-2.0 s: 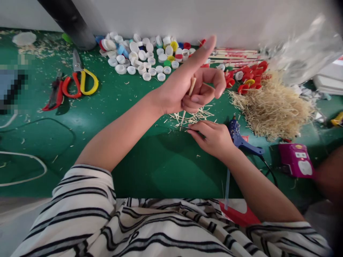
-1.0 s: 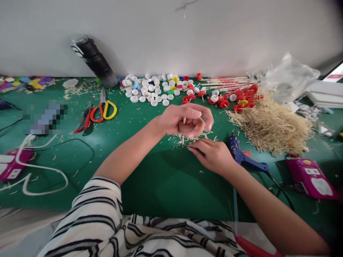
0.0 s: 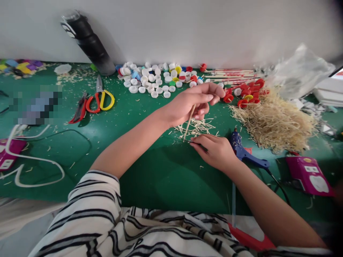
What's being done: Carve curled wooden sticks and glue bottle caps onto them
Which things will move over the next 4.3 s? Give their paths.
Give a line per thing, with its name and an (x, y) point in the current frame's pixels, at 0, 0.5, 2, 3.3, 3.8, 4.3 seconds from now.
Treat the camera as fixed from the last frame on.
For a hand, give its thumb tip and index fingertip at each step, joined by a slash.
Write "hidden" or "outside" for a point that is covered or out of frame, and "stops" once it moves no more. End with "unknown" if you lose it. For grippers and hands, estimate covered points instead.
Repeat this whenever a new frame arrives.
thin wooden stick: (190, 120) (184, 130) (183, 128) (183, 128) (185, 131) (186, 134)
small black carving knife: (194, 143) (193, 138) (191, 141) (190, 142) (192, 135) (189, 144)
left hand: (218, 96)/(221, 97) (230, 70)/(217, 102) (209, 71)/(200, 97) (210, 78)/(201, 98) (227, 80)/(211, 104) (227, 84)/(215, 106)

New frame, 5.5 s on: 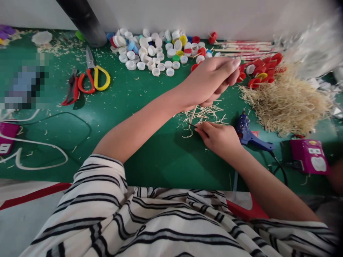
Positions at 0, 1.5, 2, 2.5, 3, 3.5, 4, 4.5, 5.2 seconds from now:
thin wooden stick: (193, 115) hidden (189, 129) (190, 125) (192, 122) (190, 125) (191, 123) (191, 125) (191, 118)
small black carving knife: (194, 126) hidden (194, 127) (193, 127) (193, 126) (200, 129) (196, 126) (195, 126) (204, 128)
left hand: (257, 47)/(230, 83) (251, 104)/(239, 119) (257, 79)/(229, 105) (252, 80)/(226, 102) (245, 82)/(226, 101) (267, 78)/(231, 108) (242, 83)/(228, 102) (245, 81)/(228, 103) (225, 69)/(217, 90)
right hand: (197, 129)/(198, 131) (201, 130)/(199, 130) (201, 130)/(199, 133) (199, 129)/(198, 131) (199, 129)/(198, 132) (203, 131)/(204, 135) (201, 129)/(200, 132) stops

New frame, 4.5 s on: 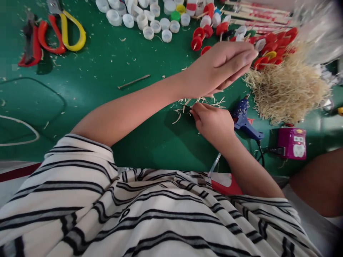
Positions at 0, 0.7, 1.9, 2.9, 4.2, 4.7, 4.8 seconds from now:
thin wooden stick: (186, 104) (187, 96) (188, 100) (190, 101) (187, 101) stops
small black carving knife: (190, 109) (199, 111) (204, 110) (209, 105) (195, 103) (192, 104) (193, 101)
left hand: (259, 47)/(233, 77) (237, 29)/(223, 59) (235, 19)/(226, 54) (242, 12)/(228, 47) (249, 34)/(227, 64) (244, 32)/(224, 63) (241, 29)/(223, 62)
right hand: (195, 111)/(194, 114) (198, 111)/(196, 113) (198, 110)/(199, 110) (201, 103)/(201, 106) (195, 104)/(194, 105) (193, 106)/(192, 108) (195, 103)/(193, 105)

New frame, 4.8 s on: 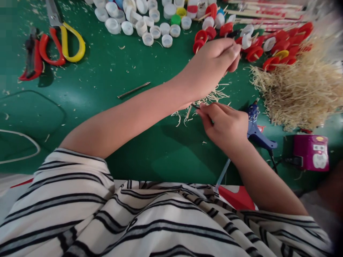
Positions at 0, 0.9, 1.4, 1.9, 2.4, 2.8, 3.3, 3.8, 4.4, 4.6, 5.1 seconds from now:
thin wooden stick: (189, 111) (189, 113) (189, 109) (190, 109) (189, 105) (189, 106) (192, 102) (190, 115) (190, 119) (190, 116) (194, 115)
small black carving knife: (197, 108) (192, 117) (191, 116) (200, 117) (200, 102) (198, 103) (196, 110) (193, 115) (195, 116) (199, 109) (200, 106)
left hand: (251, 30)/(230, 68) (248, 46)/(233, 74) (256, 36)/(228, 73) (274, 49)/(238, 82) (277, 13)/(232, 63) (254, 38)/(233, 67) (270, 22)/(230, 68) (264, 36)/(230, 74) (246, 48)/(230, 79) (255, 32)/(227, 75) outside/(227, 88)
right hand: (199, 110)/(197, 112) (195, 118)/(195, 120) (194, 118)/(195, 120) (195, 116)/(195, 116) (200, 104)/(201, 106) (198, 107)/(198, 106) (197, 112)/(199, 113) (200, 119)/(197, 115) (200, 122)/(199, 120) (202, 114)/(204, 115) (203, 112)/(204, 115)

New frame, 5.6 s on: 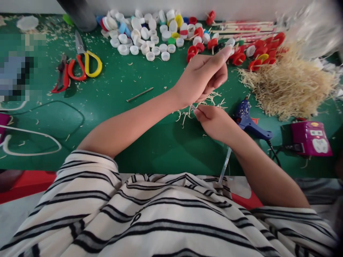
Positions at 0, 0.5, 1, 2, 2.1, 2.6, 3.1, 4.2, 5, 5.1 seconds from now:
thin wooden stick: (190, 109) (191, 106) (191, 105) (189, 108) (188, 108) (189, 103) (189, 102) (191, 106) (190, 104) (189, 103)
small black carving knife: (195, 109) (192, 111) (194, 110) (194, 105) (193, 105) (192, 105) (195, 111) (193, 116) (196, 111) (197, 110)
left hand: (253, 17)/(215, 86) (232, 13)/(206, 80) (225, 37)/(212, 77) (226, 42)/(212, 80) (224, 44)/(211, 79) (223, 40)/(209, 74) (216, 38)/(204, 70) (243, 31)/(214, 80) (220, 43)/(208, 74) (222, 44)/(208, 75)
right hand: (195, 111)/(199, 120) (196, 115)/(195, 116) (197, 114)/(198, 116) (195, 107)/(197, 109) (195, 108)/(197, 109) (194, 109)/(196, 109) (198, 114)/(199, 115) (198, 116)/(198, 119) (187, 166)/(189, 154) (185, 162)/(188, 151)

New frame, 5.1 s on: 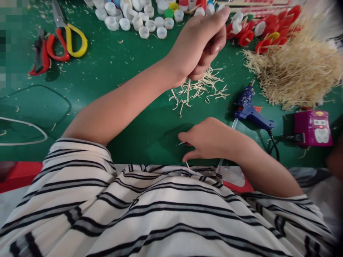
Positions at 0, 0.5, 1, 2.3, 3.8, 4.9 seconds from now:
thin wooden stick: (189, 89) (189, 90) (188, 90) (184, 91) (185, 89) (195, 59)
small black carving knife: (197, 97) (199, 92) (195, 91) (190, 96) (189, 93) (204, 82)
left hand: (231, 9)/(212, 51) (236, 6)/(214, 52) (229, 10)/(212, 50) (224, 24)/(205, 62) (229, 35)/(208, 64) outside/(230, 37)
right hand: (183, 153)/(186, 142) (199, 97)/(196, 91) (198, 93)/(194, 90) (195, 99)/(191, 98) (194, 96)/(190, 96) (206, 89)/(203, 89)

